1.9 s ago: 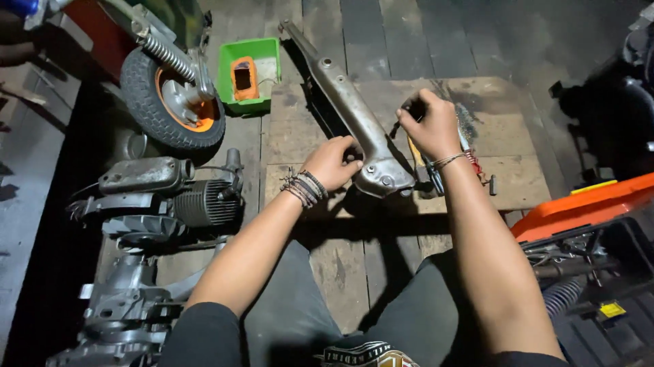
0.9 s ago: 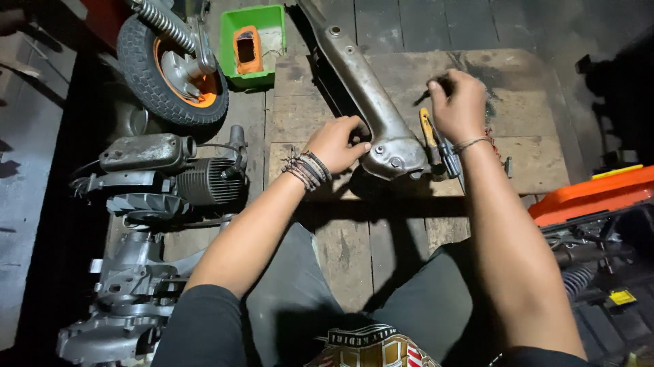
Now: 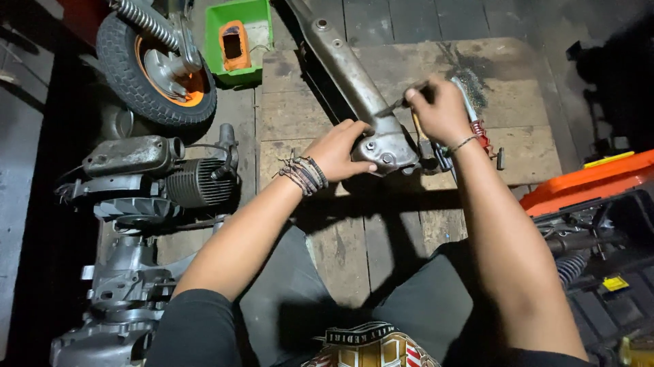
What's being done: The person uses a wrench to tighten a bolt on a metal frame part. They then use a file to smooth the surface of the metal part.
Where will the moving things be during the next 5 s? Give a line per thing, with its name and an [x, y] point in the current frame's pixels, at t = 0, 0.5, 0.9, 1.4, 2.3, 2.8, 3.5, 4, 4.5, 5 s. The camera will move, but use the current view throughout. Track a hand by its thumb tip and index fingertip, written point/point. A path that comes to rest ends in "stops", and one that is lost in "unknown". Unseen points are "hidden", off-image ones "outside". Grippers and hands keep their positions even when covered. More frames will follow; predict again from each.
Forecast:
small dark file-like hand tool: [401, 103] [435, 102] [429, 102] [403, 99] [399, 96] [403, 75] [399, 80] [387, 71] [388, 66] [406, 82]
right hand: [408, 94]/[410, 94] [447, 89]/[443, 89] [434, 92]/[432, 91] [412, 88]/[418, 88] [405, 82]/[406, 85] [409, 67]/[412, 71] [404, 73]/[407, 73] [393, 64]/[393, 64] [394, 56]/[394, 54] [417, 75]/[415, 73]

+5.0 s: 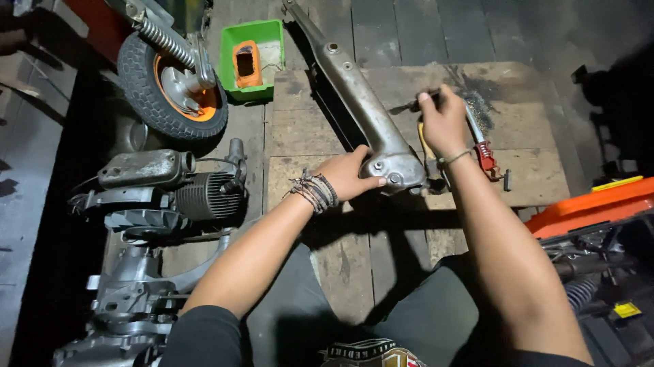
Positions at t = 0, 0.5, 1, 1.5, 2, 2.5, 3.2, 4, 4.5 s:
small dark file-like hand tool: [413, 104] [423, 110] [435, 122] [413, 128] [434, 117] [403, 126] [419, 126] [431, 120] [411, 122]
right hand: [424, 98]/[422, 96] [426, 105]/[428, 104] [439, 110]/[447, 114] [417, 118]/[425, 121] [436, 110]/[443, 108] [405, 119]/[411, 119] [425, 114]/[429, 117] [442, 107]/[443, 109] [417, 109]/[420, 108]

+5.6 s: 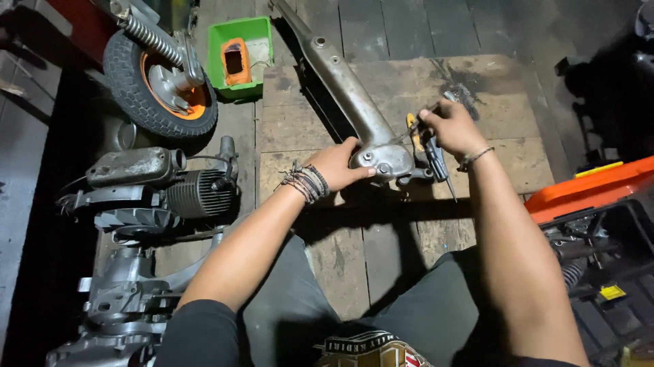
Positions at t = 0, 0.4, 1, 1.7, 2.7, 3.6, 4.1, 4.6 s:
small dark file-like hand tool: [415, 126] [425, 119] [390, 130] [391, 126] [393, 121] [392, 123] [415, 113] [410, 122]
right hand: [420, 112]/[424, 116] [426, 108]/[433, 102] [393, 111]/[394, 112] [395, 110]/[396, 108] [399, 104]/[401, 109] [398, 109]/[402, 114] [414, 109]/[419, 109] [414, 110]/[416, 109]

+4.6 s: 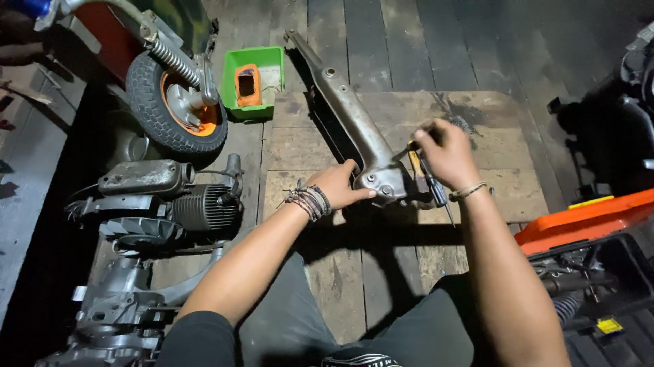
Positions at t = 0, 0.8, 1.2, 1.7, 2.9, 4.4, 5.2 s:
small dark file-like hand tool: [410, 148] [391, 164] [400, 153] [400, 150] [397, 141] [406, 162] [410, 159]
right hand: [414, 136]/[416, 135] [394, 151]/[399, 154] [403, 139]/[411, 142] [408, 134]/[411, 138] [399, 132]/[408, 136] [408, 150]/[417, 149] [415, 151]/[418, 145]

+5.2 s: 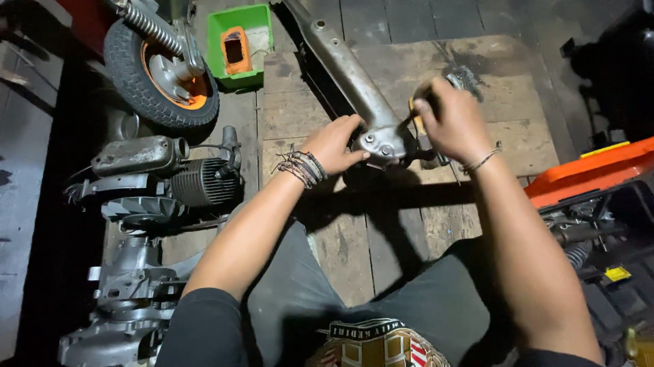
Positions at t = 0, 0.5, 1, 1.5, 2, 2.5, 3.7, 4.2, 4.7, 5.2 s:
small dark file-like hand tool: [411, 116] [400, 124] [411, 121] [406, 132] [424, 127] [419, 130] [421, 115] [418, 138] [452, 124] [409, 128]
left hand: [368, 155]/[363, 130] [367, 156]/[360, 135] [366, 158]/[358, 137] [367, 157]/[359, 136] [365, 154]/[359, 132] [362, 153]/[355, 135] [356, 147]/[362, 125] [360, 152]/[359, 131] stops
right hand: [416, 107]/[419, 100] [402, 112]/[414, 109] [412, 109]/[416, 105] [413, 124]/[415, 114] [431, 114]/[438, 111] [428, 115]/[434, 114] [432, 103]/[436, 98] [431, 119]/[432, 118] [458, 115]/[462, 109] [423, 114]/[423, 110]

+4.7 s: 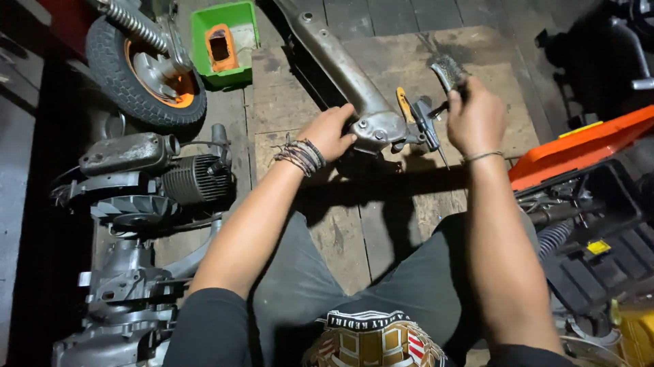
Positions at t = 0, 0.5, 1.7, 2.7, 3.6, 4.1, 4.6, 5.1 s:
small dark file-like hand tool: [441, 107] [400, 113] [350, 89] [352, 131] [335, 122] [329, 114] [334, 122] [314, 90]
left hand: [355, 138]/[351, 121] [354, 138]/[354, 114] [360, 94]/[370, 97] [349, 138]/[344, 139] [330, 127]/[323, 129] [322, 127]/[319, 127] [327, 127]/[324, 130] [304, 100]/[303, 99]
right hand: [447, 98]/[451, 92] [414, 98]/[413, 94] [364, 111]/[369, 83] [385, 125]/[388, 104] stops

